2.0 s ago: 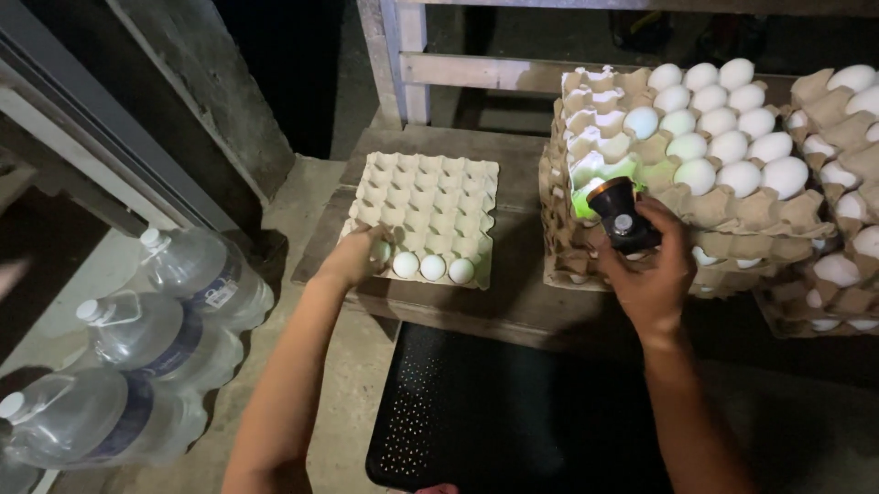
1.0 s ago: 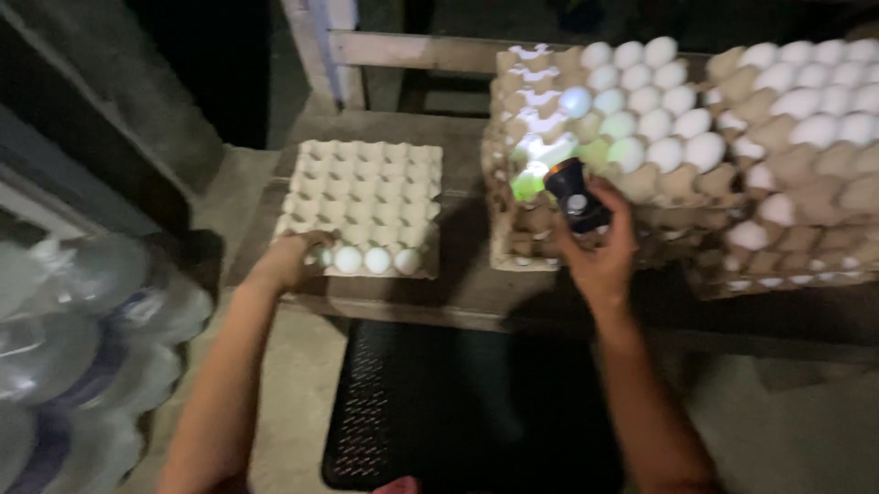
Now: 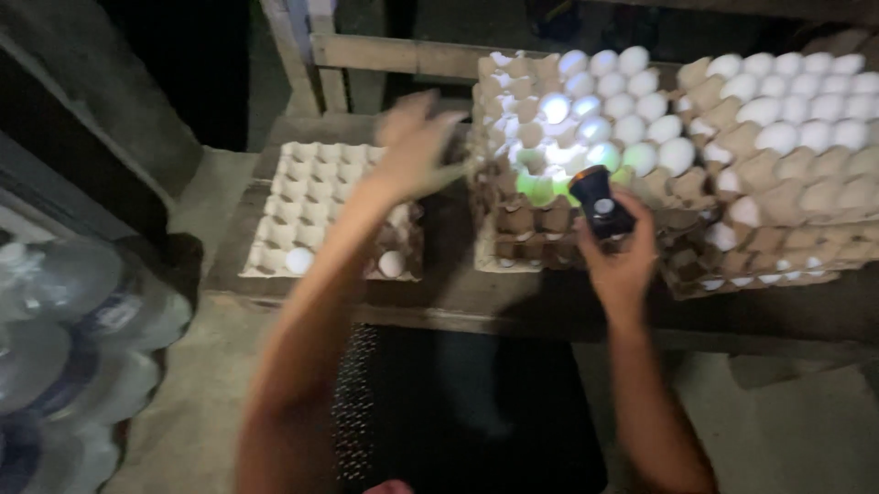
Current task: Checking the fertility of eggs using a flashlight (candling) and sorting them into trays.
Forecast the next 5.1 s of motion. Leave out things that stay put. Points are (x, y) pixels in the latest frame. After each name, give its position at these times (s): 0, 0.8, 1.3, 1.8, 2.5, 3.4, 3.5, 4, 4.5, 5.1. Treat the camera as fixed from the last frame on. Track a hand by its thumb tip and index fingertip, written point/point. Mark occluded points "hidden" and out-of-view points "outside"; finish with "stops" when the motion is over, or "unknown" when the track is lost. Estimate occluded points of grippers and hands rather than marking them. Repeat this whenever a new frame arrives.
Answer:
black flashlight: (602, 203) (586, 203) (582, 203) (591, 202) (635, 246) (622, 281) (623, 280) (626, 284) (602, 247) (574, 223)
white egg: (554, 108) hidden hidden (554, 107) (606, 140) (604, 179) (604, 179) (666, 180) (627, 158) (576, 146)
left hand: (467, 170)/(462, 112) (550, 111)/(553, 87) (545, 109)/(547, 86) (559, 116)/(552, 88) (584, 170)/(583, 99) (564, 226)/(534, 144) (568, 224)/(533, 148) (606, 237)/(564, 161) (591, 195)/(553, 137) (552, 170)/(540, 104)
right hand: (579, 222)/(616, 194) (569, 221)/(603, 188) (564, 223)/(596, 192) (570, 219)/(606, 187) (595, 271)/(665, 238) (565, 300)/(656, 256) (566, 299)/(649, 262) (570, 296)/(659, 276) (555, 264)/(630, 236) (535, 245)/(600, 213)

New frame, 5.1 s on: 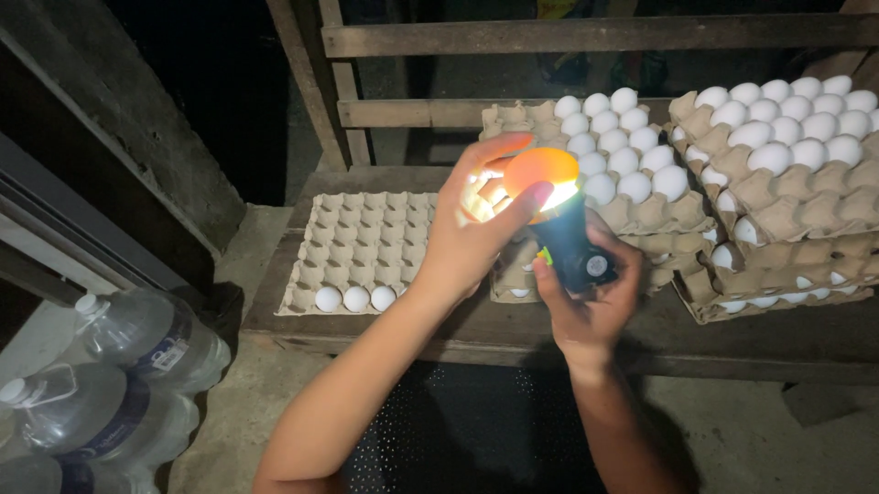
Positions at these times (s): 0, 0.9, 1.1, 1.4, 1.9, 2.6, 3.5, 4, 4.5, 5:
black flashlight: (573, 244) (555, 230) (547, 228) (545, 218) (567, 207) (576, 212) (667, 210) (673, 223) (701, 239) (690, 243)
white egg: (541, 177) (516, 181) (508, 185) (481, 184) (328, 246) (302, 294) (304, 300) (316, 299) stops
white egg: (599, 188) (599, 188) (599, 188) (599, 188) (599, 188) (599, 188) (599, 188) (599, 188) (599, 188) (620, 183)
left hand: (542, 198)/(527, 143) (511, 189)/(509, 157) (502, 190)/(500, 159) (482, 191)/(479, 162) (338, 254)/(328, 232) (307, 309)/(306, 279) (312, 308)/(318, 279) (535, 208)/(526, 169) (598, 206)/(591, 175) (612, 204)/(603, 172)
right hand: (539, 266)/(595, 233) (530, 260)/(572, 225) (524, 260)/(564, 224) (527, 247)/(562, 209) (548, 226)/(573, 194) (557, 227)/(585, 198) (644, 227)/(684, 208) (649, 241)/(690, 221) (680, 258)/(724, 234) (668, 260)/(714, 232)

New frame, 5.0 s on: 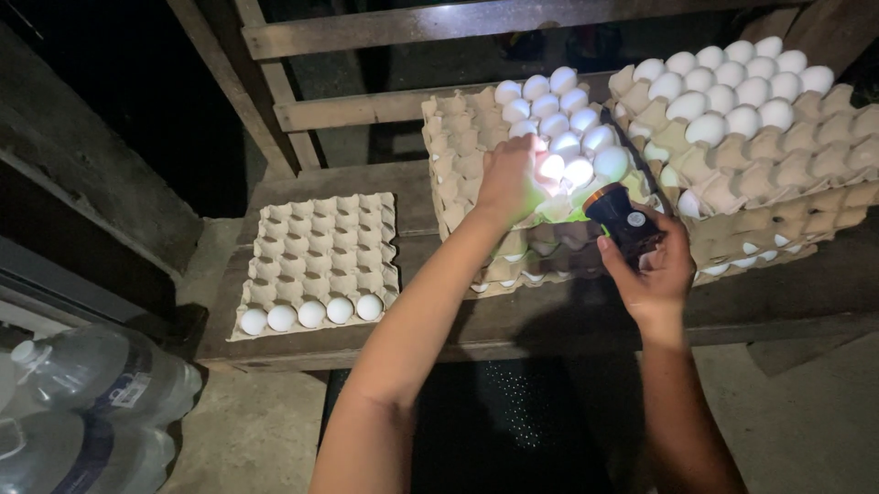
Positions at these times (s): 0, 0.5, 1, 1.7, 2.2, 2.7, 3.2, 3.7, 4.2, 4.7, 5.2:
black flashlight: (622, 222) (618, 220) (581, 244) (540, 262) (552, 253) (554, 246) (545, 244) (518, 235) (472, 238) (452, 275) (470, 281)
white egg: (549, 167) (547, 166) (495, 194) (457, 241) (466, 225) (472, 223) (464, 225) (441, 222) (400, 221) (373, 252) (372, 267)
left hand: (550, 187)/(538, 155) (546, 184)/(536, 140) (495, 220)/(501, 151) (472, 257)/(489, 161) (467, 248)/(488, 165) (472, 249)/(490, 178) (468, 253)/(483, 186) (456, 246)/(458, 189) (408, 240)/(408, 204) (385, 263)/(374, 242) (383, 272)/(368, 256)
right hand: (603, 242)/(643, 209) (598, 247)/(654, 206) (562, 281)/(623, 232) (519, 300)/(559, 242) (535, 294)/(573, 248) (548, 287)/(572, 234) (538, 287)/(558, 230) (516, 272)/(533, 222) (467, 269)/(484, 226) (444, 297)/(453, 260) (462, 301)/(475, 263)

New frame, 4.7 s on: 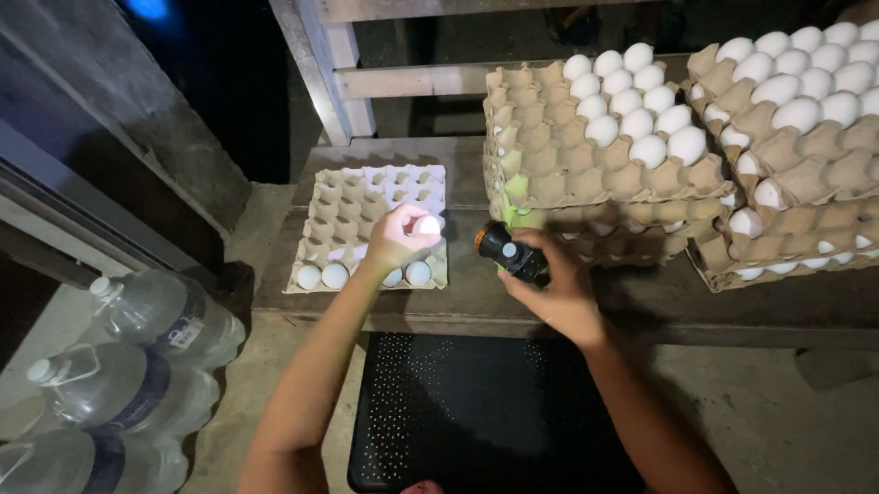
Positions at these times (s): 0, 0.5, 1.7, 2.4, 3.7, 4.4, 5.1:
black flashlight: (512, 254) (528, 261) (641, 258) (668, 269) (659, 186) (642, 218) (660, 234)
white egg: (427, 228) (422, 242) hidden (423, 257) stops
white egg: (602, 130) (602, 130) (602, 130) (608, 134) (611, 129) (620, 142) (670, 149)
left hand: (436, 240)/(428, 218) (431, 249)/(417, 233) (482, 157)/(462, 131) (602, 154)/(613, 117) (607, 137)/(615, 102) (611, 179)/(632, 96) (651, 193)/(673, 105)
right hand: (503, 275)/(515, 239) (518, 281)/(536, 244) (624, 277)/(658, 242) (650, 288)/(683, 256) (631, 211)/(679, 180) (601, 242)/(672, 205) (618, 253)/(695, 220)

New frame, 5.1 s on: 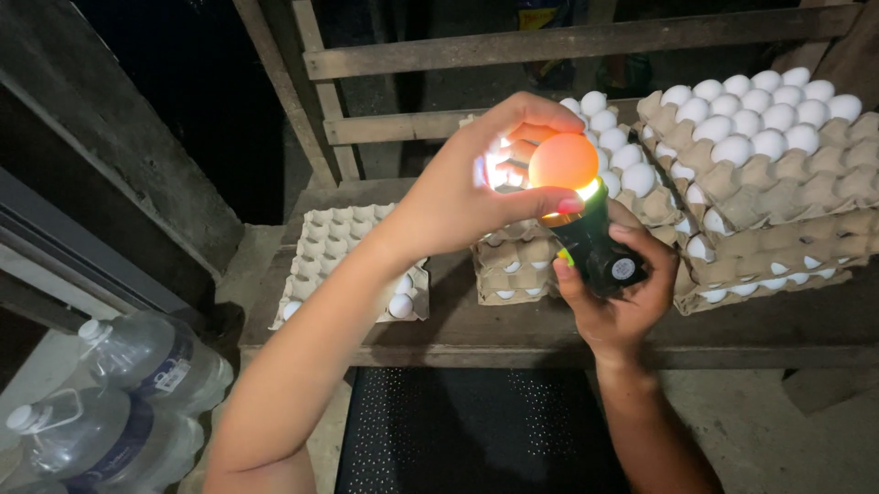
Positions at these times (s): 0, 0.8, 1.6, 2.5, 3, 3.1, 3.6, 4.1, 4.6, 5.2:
black flashlight: (593, 244) (588, 253) (567, 244) (494, 244) (524, 246) (530, 246) (542, 249) (608, 241) (630, 273) (637, 283)
white egg: (563, 165) (532, 189) (510, 185) (388, 245) (377, 276) (377, 276) (377, 283) stops
left hand: (565, 205)/(575, 131) (543, 231)/(557, 162) (527, 212)/(523, 168) (402, 250)/(394, 237) (384, 293)/(383, 266) (384, 295)/(385, 266) (380, 291)/(388, 273) (417, 215)/(406, 203) (547, 165)/(543, 140) (557, 165)/(557, 138)
right hand: (560, 263)/(621, 230) (551, 276)/(611, 235) (539, 268)/(588, 230) (482, 267)/(504, 236) (510, 268)/(534, 237) (516, 268)/(538, 238) (527, 273)/(554, 243) (585, 260)/(626, 237) (611, 290)/(650, 268) (618, 301)/(651, 278)

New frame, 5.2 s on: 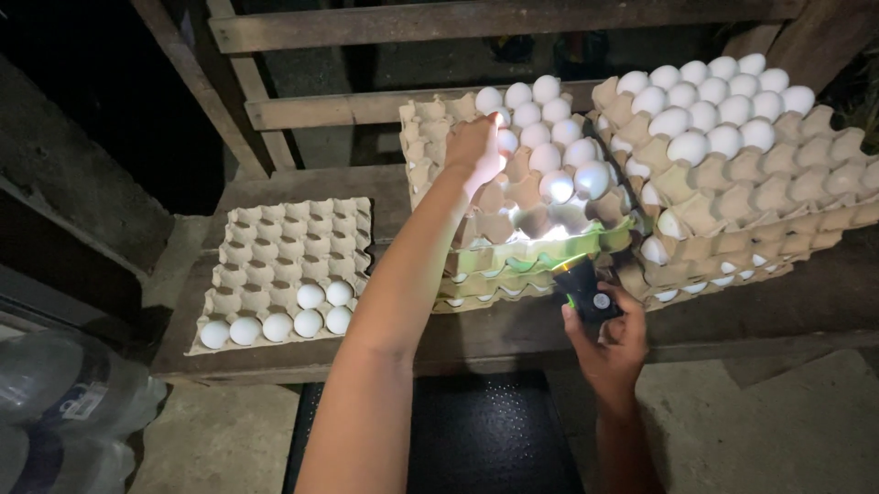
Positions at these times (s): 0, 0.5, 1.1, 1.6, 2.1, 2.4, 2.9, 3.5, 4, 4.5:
black flashlight: (586, 291) (581, 287) (548, 286) (545, 319) (550, 329) (536, 331) (534, 339) (539, 368) (544, 353) (542, 313)
white egg: (505, 141) (505, 128) (508, 217) (482, 280) (457, 328) (433, 323) (444, 320) (446, 378) (453, 386) (475, 306)
left hand: (505, 157)/(504, 127) (517, 139)/(506, 111) (513, 224)/(510, 193) (500, 288)/(510, 229) (486, 315)/(511, 226) (458, 309)/(475, 229) (473, 300)/(476, 235) (478, 367)/(500, 276) (496, 370)/(523, 279) (521, 300)/(523, 223)
right hand: (568, 311)/(601, 286) (562, 309)/(595, 283) (530, 310)/(563, 280) (519, 345)/(565, 310) (517, 354)/(577, 319) (500, 360)/(556, 321) (496, 367)/(562, 330) (497, 381)/(567, 359) (499, 368)/(573, 339) (509, 326)/(560, 298)

